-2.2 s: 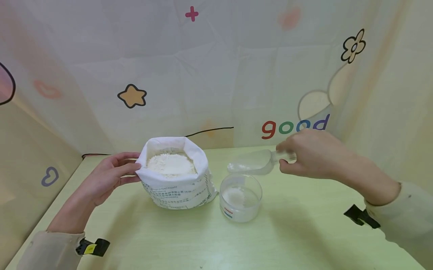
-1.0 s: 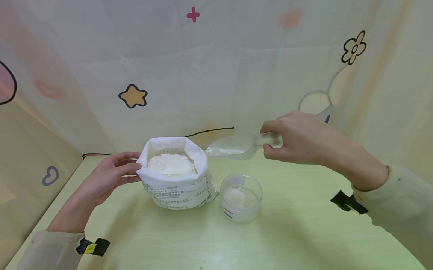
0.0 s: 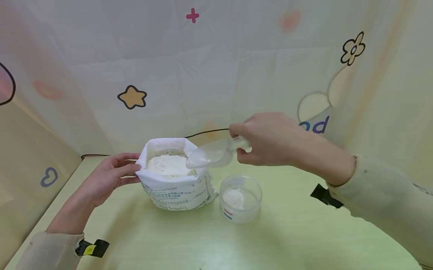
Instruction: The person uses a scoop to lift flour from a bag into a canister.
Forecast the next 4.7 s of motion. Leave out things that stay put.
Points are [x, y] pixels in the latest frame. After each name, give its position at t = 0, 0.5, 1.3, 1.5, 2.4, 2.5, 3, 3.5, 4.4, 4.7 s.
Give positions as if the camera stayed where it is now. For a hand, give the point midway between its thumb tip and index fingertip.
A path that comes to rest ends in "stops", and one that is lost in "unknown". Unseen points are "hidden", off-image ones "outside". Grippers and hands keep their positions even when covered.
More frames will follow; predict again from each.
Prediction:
clear plastic scoop: [217, 152] [212, 153] [212, 155] [210, 156] [206, 160] [205, 160] [203, 161] [200, 163] [194, 163] [194, 163]
right hand: [240, 148] [239, 148] [236, 151] [234, 150] [224, 150] [223, 152] [222, 155] [221, 155] stops

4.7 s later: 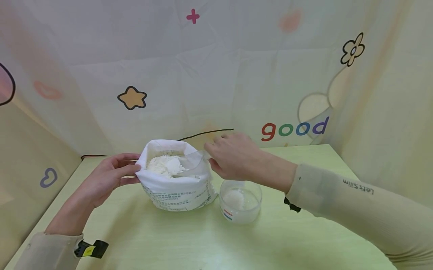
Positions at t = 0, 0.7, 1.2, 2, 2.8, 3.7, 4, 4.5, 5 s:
right hand: [218, 157] [219, 160] [212, 163] [209, 161] [213, 158] [218, 156] [221, 157] stops

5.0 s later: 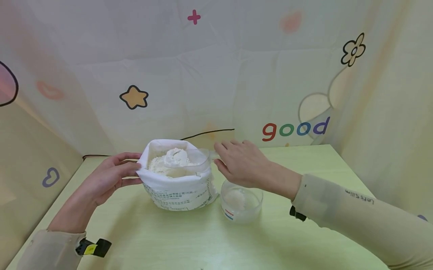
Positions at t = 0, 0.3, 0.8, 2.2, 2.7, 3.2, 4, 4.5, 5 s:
clear plastic scoop: [194, 159] [196, 157] [204, 154] [230, 150] [241, 153] [251, 161] [261, 173] [264, 178] [265, 179]
right hand: [222, 158] [223, 155] [230, 152] [254, 151] [264, 153] [273, 162] [280, 171] [281, 175] [282, 175]

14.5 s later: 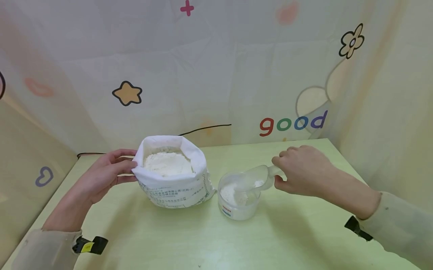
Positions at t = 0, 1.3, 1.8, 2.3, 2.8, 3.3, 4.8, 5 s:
clear plastic scoop: [259, 178] [259, 166] [256, 159] [245, 153] [239, 150] [232, 146] [211, 152] [207, 154]
right hand: [280, 173] [281, 163] [277, 156] [269, 149] [263, 146] [258, 142] [236, 145] [231, 144]

